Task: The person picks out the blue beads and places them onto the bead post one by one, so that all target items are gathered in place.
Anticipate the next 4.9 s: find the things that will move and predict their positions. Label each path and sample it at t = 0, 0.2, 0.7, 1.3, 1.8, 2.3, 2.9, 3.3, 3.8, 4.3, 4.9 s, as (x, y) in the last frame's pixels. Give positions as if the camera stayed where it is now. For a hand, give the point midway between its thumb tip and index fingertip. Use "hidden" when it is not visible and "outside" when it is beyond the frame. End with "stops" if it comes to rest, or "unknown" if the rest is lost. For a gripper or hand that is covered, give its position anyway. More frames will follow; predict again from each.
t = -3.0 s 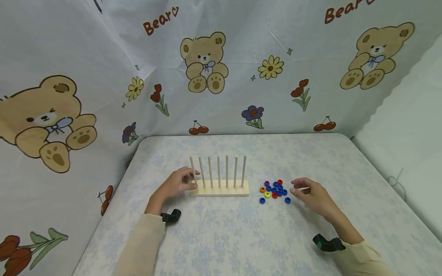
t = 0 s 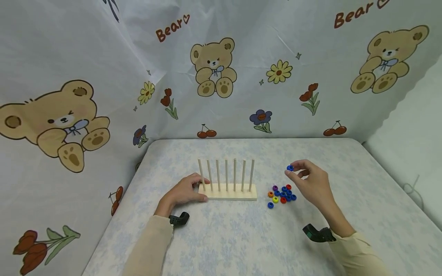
blue bead: (290, 168) (283, 165) (274, 154) (268, 150) (258, 155) (254, 157) (253, 160) (253, 161) (253, 162) (253, 162) (250, 190)
right hand: (292, 170) (284, 167) (275, 155) (270, 150) (259, 156) (256, 158) (254, 160) stops

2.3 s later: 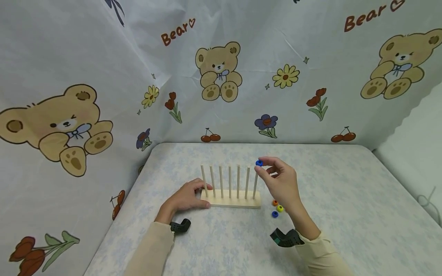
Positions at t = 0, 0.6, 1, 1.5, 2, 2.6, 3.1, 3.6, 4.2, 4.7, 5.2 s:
blue bead: (259, 163) (258, 166) (257, 167) (257, 168) (257, 168) (254, 197) stops
right hand: (260, 165) (259, 167) (259, 169) (258, 170) (259, 170) (259, 171) (265, 169) (279, 168) (289, 177) (300, 185) (307, 193)

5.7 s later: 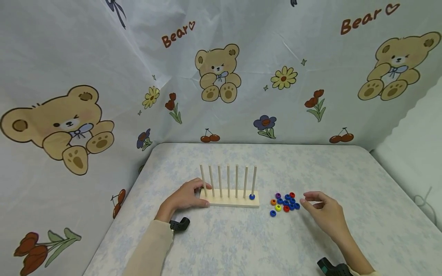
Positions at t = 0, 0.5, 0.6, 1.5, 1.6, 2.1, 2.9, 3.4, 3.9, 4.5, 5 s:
right hand: (305, 198) (305, 202) (304, 203) (301, 206) (301, 207) (301, 208) (301, 208) (300, 208) (300, 208) (301, 208) (300, 204)

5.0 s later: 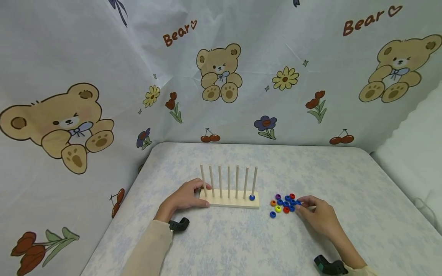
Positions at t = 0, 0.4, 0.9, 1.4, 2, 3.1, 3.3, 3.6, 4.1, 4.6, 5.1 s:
blue bead: (298, 202) (295, 189) (291, 176) (279, 167) (274, 162) (262, 162) (262, 163) (260, 164) (258, 164) stops
right hand: (301, 205) (298, 191) (293, 176) (282, 169) (277, 164) (267, 164) (265, 164) (262, 166) (261, 166) stops

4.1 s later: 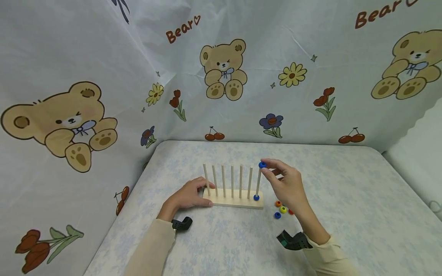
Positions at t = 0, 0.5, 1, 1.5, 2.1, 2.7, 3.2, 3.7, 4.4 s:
blue bead: (262, 165) (261, 165) (260, 167) (261, 167) (261, 169) (257, 195) stops
right hand: (266, 166) (265, 166) (263, 169) (263, 169) (263, 171) (264, 171) (267, 169) (268, 171) (275, 176)

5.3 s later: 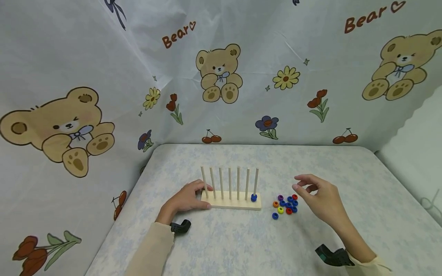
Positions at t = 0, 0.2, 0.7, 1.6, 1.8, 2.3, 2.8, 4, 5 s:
right hand: (298, 182) (301, 186) (304, 198) (299, 208) (298, 208) (297, 210) (297, 211) (297, 212) (298, 208)

